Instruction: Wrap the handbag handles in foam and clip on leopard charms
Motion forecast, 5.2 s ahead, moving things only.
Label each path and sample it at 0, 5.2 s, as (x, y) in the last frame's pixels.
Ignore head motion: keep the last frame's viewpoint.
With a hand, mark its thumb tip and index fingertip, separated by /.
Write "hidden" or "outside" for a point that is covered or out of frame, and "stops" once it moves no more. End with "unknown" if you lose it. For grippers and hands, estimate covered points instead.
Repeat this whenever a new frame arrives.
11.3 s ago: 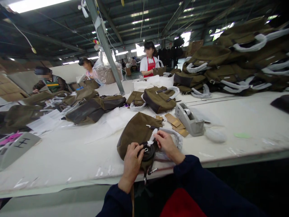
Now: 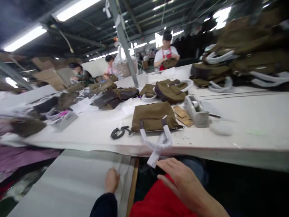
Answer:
large grey stuffing paper sheet: (77, 187) (90, 174)
left hand: (119, 171)/(117, 169) (86, 211)/(86, 212)
right hand: (160, 175)/(155, 164) (98, 175)/(102, 169)

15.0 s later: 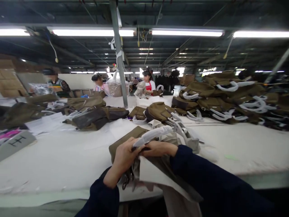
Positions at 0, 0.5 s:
large grey stuffing paper sheet: (165, 172) (158, 175)
right hand: (141, 157)/(137, 152) (147, 168)/(143, 163)

